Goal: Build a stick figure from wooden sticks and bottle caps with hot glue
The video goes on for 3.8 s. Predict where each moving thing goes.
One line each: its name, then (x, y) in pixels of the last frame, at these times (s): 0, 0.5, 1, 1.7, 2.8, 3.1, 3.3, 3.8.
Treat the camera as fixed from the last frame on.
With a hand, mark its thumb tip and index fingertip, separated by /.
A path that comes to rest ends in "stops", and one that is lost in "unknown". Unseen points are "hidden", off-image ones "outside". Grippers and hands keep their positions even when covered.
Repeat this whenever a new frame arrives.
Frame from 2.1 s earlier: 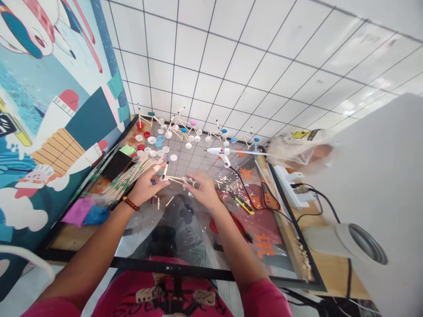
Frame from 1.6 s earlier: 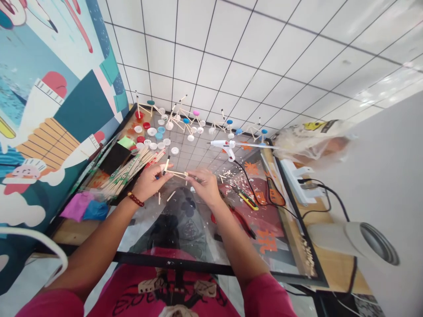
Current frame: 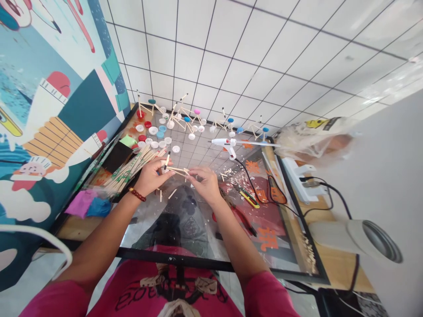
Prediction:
small blue clay ball: (160, 171) (160, 171) (160, 171) (160, 171) (159, 171) (157, 172) (151, 173) (148, 176)
left hand: (174, 172)/(173, 166) (173, 171)/(171, 171) (173, 172)/(172, 171) (173, 172)/(171, 171) (172, 172)/(171, 168) (172, 175)/(170, 162) (168, 174)/(165, 159) (163, 179)/(162, 154)
right hand: (187, 176)/(187, 176) (189, 175)/(186, 176) (189, 175)/(187, 177) (189, 175)/(189, 175) (187, 175)/(187, 172) (187, 176)/(188, 169) (202, 170)/(198, 164) (206, 180)/(203, 179)

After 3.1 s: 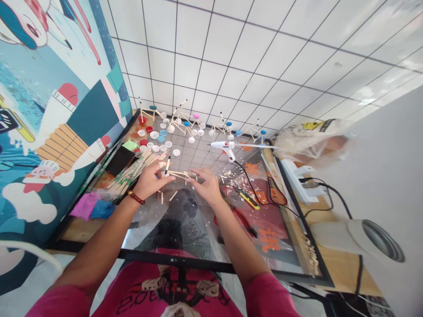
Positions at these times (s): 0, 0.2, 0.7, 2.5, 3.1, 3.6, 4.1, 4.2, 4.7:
small blue clay ball: (159, 174) (153, 175) (151, 179) hidden hidden hidden hidden hidden hidden
left hand: (173, 177)/(171, 165) (169, 176)/(166, 162) (164, 181)/(163, 157) (169, 182)/(168, 162) (170, 182)/(168, 161) (170, 184)/(168, 162) (168, 183)/(168, 164) (169, 182)/(169, 167) (170, 180)/(170, 167)
right hand: (187, 178)/(189, 171) (202, 172)/(198, 166) (206, 182)/(203, 181) (190, 186)/(193, 182) (195, 184)/(196, 178) (223, 194)/(222, 188) (188, 182)/(188, 172) (187, 181)/(186, 174) (184, 182)/(185, 173)

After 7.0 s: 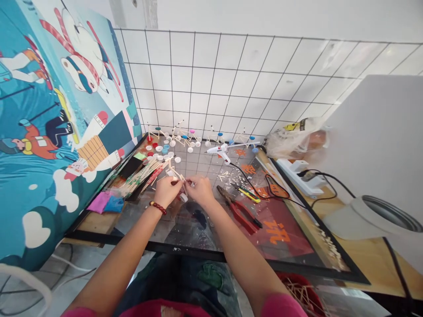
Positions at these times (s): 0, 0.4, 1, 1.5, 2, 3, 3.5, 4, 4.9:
left hand: (182, 182)/(181, 187) (181, 183)/(181, 186) (178, 180)/(178, 182) (181, 181)/(181, 184) (178, 176)/(176, 185) (181, 174)/(178, 178) (185, 179)/(181, 184) (183, 179)/(180, 182) (183, 177)/(182, 182)

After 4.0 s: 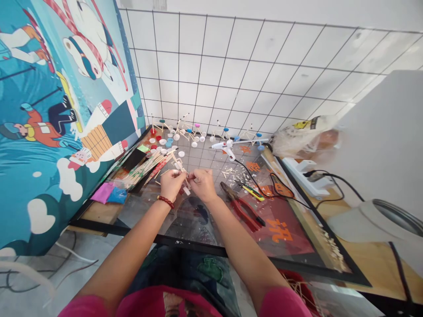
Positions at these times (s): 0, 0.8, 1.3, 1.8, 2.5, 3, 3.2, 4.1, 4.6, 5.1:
right hand: (190, 178)/(190, 181) (189, 179)/(187, 178) (189, 179)/(190, 180) (191, 176)/(192, 176) (192, 174)/(193, 172) (200, 175)/(199, 163) (200, 176)/(199, 162) (208, 173)/(205, 164) (208, 173)/(203, 168) (211, 166)/(207, 165)

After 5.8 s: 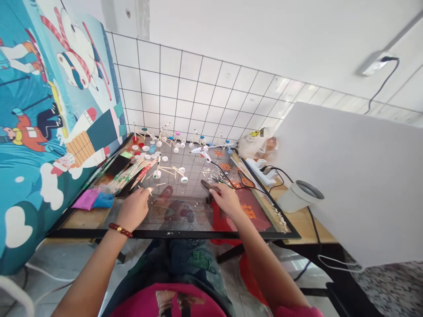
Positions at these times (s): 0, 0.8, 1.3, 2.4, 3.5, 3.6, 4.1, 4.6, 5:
white hot glue gun: (202, 151) (202, 151) (202, 152) (191, 156) (191, 158) stops
small blue clay ball: hidden hidden (143, 224) (153, 217) stops
left hand: (147, 197)/(153, 192) (182, 198)/(178, 194) (155, 215)/(157, 206) (162, 209)/(163, 204) stops
right hand: (212, 191)/(211, 188) (185, 198)/(181, 193) (205, 159)/(207, 155) (194, 163)/(194, 163) (193, 164)/(195, 163) stops

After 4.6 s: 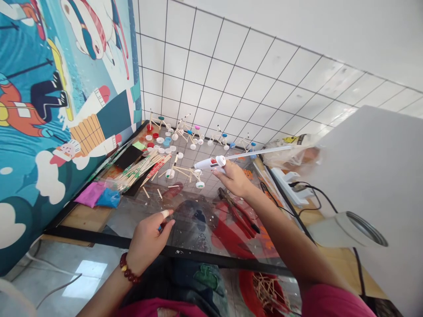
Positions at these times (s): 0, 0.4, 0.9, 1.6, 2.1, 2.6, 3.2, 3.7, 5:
white hot glue gun: (212, 163) (212, 163) (211, 164) (223, 157) (226, 150) (218, 153) (229, 155) stops
small blue clay ball: (161, 228) (161, 228) (160, 228) (160, 228) (160, 227) (161, 228) hidden hidden (226, 151)
left hand: (172, 220)/(173, 212) (172, 220)/(174, 212) (171, 220)/(174, 212) (172, 220)/(173, 211) (174, 220)/(174, 212) (175, 221)/(174, 209) (228, 176)/(233, 172) (231, 164)/(232, 159) (238, 152)/(239, 147)
right hand: (213, 172)/(215, 170) (213, 171)/(214, 170) (213, 172)/(215, 172) (221, 163)/(219, 161) (222, 157)/(223, 154) (216, 162)/(218, 157) (259, 164)/(241, 183) (272, 140)/(248, 174) (288, 129)/(264, 153)

